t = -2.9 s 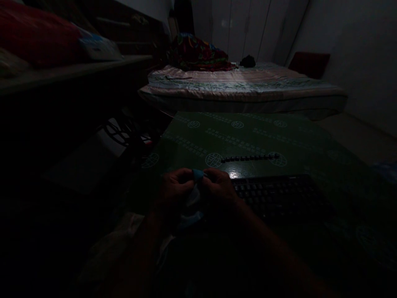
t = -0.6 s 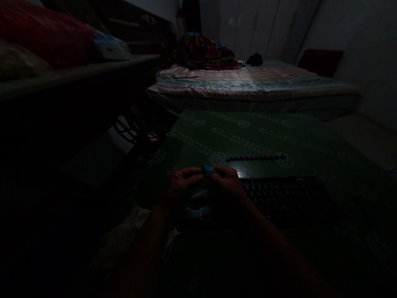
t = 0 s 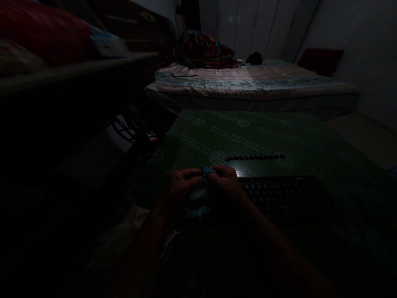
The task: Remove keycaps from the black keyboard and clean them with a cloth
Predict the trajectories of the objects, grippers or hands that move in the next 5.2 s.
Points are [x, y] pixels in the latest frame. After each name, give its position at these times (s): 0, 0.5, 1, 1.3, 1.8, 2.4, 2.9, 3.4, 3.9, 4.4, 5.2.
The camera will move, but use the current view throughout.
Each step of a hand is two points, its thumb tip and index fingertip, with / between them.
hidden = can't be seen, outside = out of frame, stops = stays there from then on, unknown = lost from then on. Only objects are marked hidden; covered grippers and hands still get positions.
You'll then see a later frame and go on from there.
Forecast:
blue and white cloth: [200, 194] [200, 194] [200, 194] [201, 192] [200, 193] [201, 193] [201, 193] [202, 193] [201, 194] [203, 186] [202, 185]
left hand: [203, 178]/[206, 172] [203, 178]/[204, 171] [202, 178]/[202, 172] [203, 178]/[202, 173] [205, 182]/[205, 175] [203, 184]/[199, 180] [203, 181]/[197, 177] [201, 176]/[195, 172] [202, 174]/[199, 171] [203, 172]/[200, 168] [203, 175]/[201, 168]
right hand: [206, 174]/[205, 175] [206, 176]/[205, 175] [206, 175]/[205, 174] [206, 175]/[205, 174] [205, 178]/[204, 176] [206, 177]/[204, 176] [208, 180]/[203, 173] [209, 178]/[204, 174] [208, 179]/[203, 175] [207, 173]/[204, 168] [206, 173]/[201, 168]

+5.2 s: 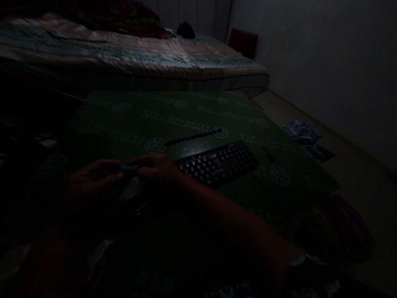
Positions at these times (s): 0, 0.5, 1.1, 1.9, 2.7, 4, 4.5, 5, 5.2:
blue and white cloth: [131, 187] [127, 193] [109, 225] [118, 230] stops
black keycap: hidden hidden [117, 173] [132, 179] hidden hidden hidden hidden hidden
right hand: [134, 171]/[125, 168] [132, 176]/[124, 168] [118, 223]/[116, 214] [139, 181]/[134, 181] [159, 174]/[155, 177] [160, 176]/[160, 180] [160, 176]/[160, 181] [156, 175]/[157, 177] [156, 174]/[157, 177]

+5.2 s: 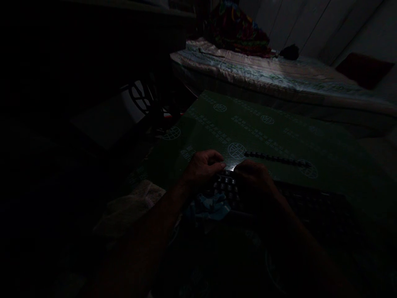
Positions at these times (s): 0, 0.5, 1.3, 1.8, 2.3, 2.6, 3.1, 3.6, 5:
blue and white cloth: [208, 208] [208, 208] [208, 208] [208, 208] [208, 208] [208, 208] [208, 208] [190, 213] [220, 157]
black keycap: [247, 154] [247, 154] [247, 154] hidden hidden hidden [224, 167] [219, 167] hidden
left hand: [225, 165]/[223, 163] [224, 162]/[222, 161] [230, 183]/[233, 172] [229, 179]/[230, 172] [225, 171]/[226, 164] [225, 163]/[226, 158] [224, 168]/[223, 165] [221, 167]/[218, 161] unknown
right hand: [237, 173]/[235, 175] [248, 156]/[246, 159] [268, 150]/[264, 152] [250, 152]/[248, 154] [242, 151]/[241, 153] [227, 161]/[222, 158] [225, 173]/[220, 165] [207, 214]/[200, 203] [226, 165]/[224, 157]

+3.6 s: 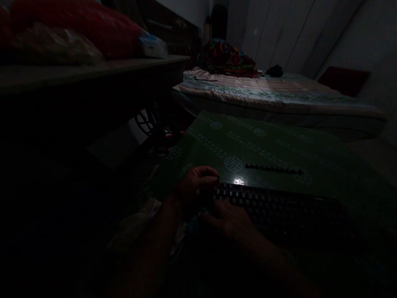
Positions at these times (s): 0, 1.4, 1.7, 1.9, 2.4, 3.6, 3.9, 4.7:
blue and white cloth: [195, 226] [220, 173] [222, 170] [225, 170] [230, 170] [222, 182] stops
right hand: [210, 226]/[203, 215] [224, 178]/[221, 171] [222, 175]/[221, 169] [223, 175]/[223, 172] [230, 173]/[230, 175] [226, 186]/[222, 178] stops

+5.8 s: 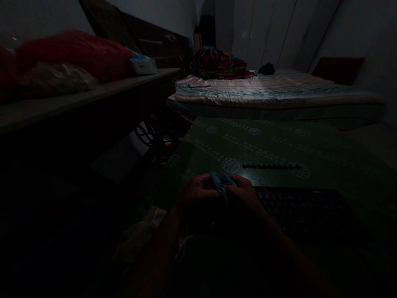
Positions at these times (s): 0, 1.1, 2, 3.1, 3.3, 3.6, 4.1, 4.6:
left hand: [223, 195]/[224, 183] [219, 188]/[221, 181] [221, 193]/[224, 184] [222, 190]/[219, 184] [222, 186]/[220, 180] stops
right hand: [223, 188]/[220, 183] [221, 189]/[219, 182] [220, 189]/[219, 185] [224, 187]/[222, 182] [225, 188]/[221, 179] [224, 185]/[223, 175] [223, 187]/[221, 182] [222, 190]/[220, 185]

